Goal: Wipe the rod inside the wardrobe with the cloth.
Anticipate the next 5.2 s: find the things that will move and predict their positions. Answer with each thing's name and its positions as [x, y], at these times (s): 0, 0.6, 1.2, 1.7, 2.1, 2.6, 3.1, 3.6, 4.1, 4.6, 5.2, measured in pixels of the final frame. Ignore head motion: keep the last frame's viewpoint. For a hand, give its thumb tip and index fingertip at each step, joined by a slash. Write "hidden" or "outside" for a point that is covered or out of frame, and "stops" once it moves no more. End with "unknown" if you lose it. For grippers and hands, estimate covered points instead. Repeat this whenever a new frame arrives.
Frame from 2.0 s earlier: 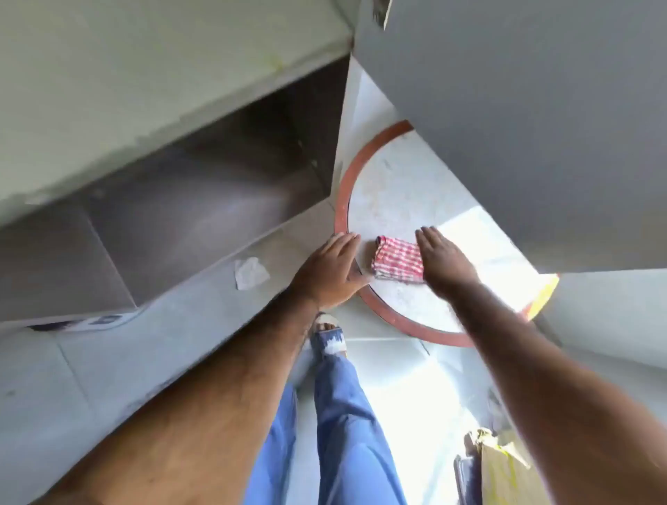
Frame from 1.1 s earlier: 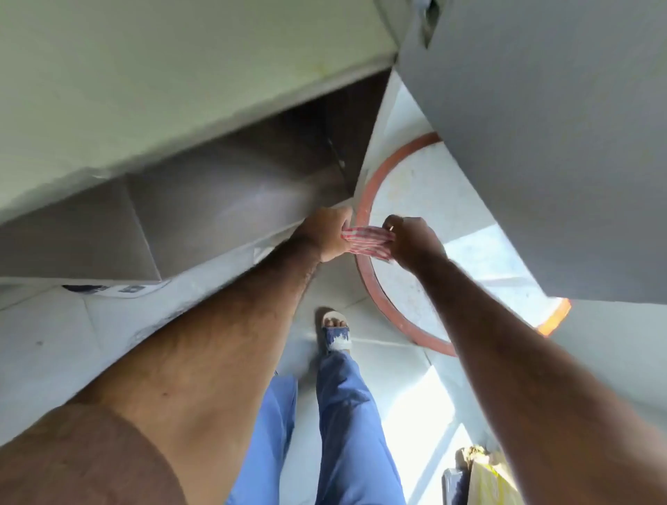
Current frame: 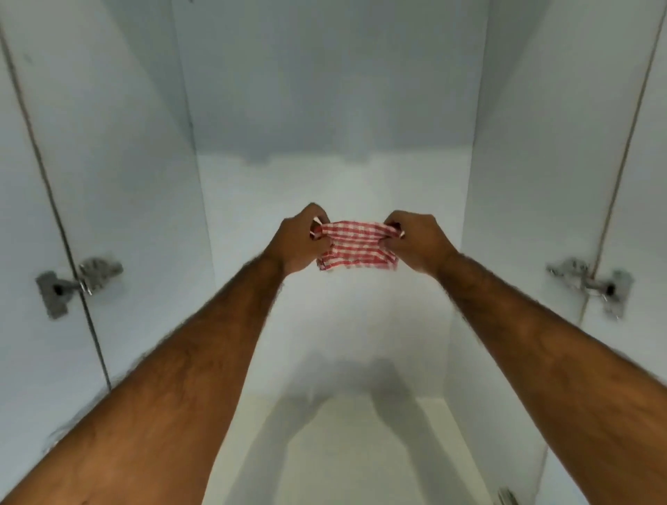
red and white checkered cloth: [357, 245] [249, 4] outside outside outside outside outside outside outside outside outside
left hand: [326, 242]/[324, 228] outside outside outside outside outside outside outside outside outside outside
right hand: [386, 242]/[387, 233] outside outside outside outside outside outside outside outside outside outside

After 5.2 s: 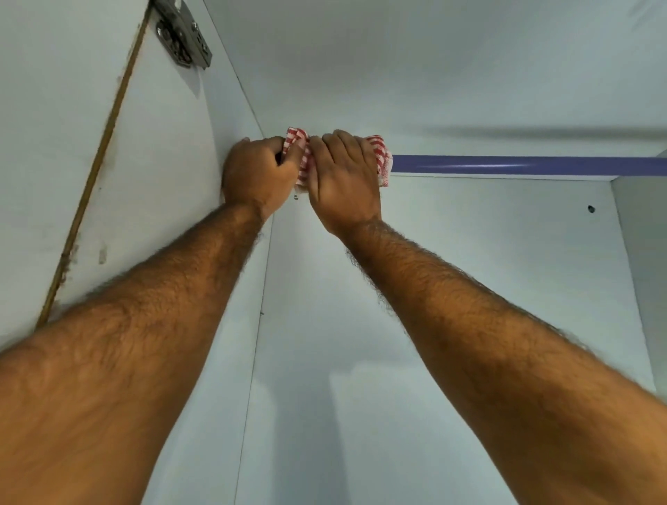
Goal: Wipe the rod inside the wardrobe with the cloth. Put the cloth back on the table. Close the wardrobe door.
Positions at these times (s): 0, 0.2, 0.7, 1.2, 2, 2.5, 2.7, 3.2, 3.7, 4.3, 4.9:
red and white checkered cloth: [338, 160] [333, 159] [407, 314] outside hidden hidden hidden hidden hidden hidden hidden
left hand: [300, 137]/[292, 158] [303, 143]/[290, 140] [370, 298]/[358, 292] outside unknown
right hand: [312, 163]/[317, 144] [326, 168]/[329, 137] [444, 298]/[438, 308] outside unknown

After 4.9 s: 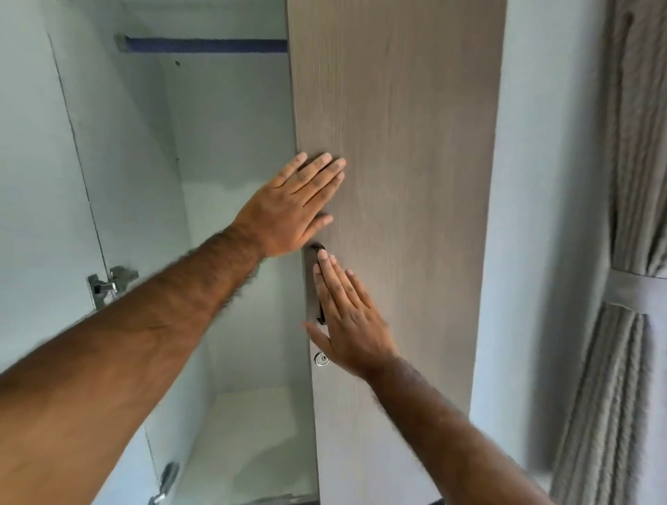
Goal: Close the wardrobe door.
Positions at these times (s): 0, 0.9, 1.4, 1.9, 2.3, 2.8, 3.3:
wooden wardrobe door with lock: [396, 239] [397, 235] [391, 226] stops
wooden wardrobe door without lock: [42, 239] [42, 239] [42, 239] outside [129, 278] [189, 242] [193, 255]
left hand: [334, 210]/[342, 163] [311, 211]/[309, 170] outside outside [111, 395]/[39, 335] [273, 213]/[256, 173] [282, 214]/[268, 177]
right hand: [307, 315]/[324, 266] [300, 292]/[316, 247] outside outside [114, 262]/[50, 189] [348, 239]/[361, 197] [353, 240]/[371, 202]

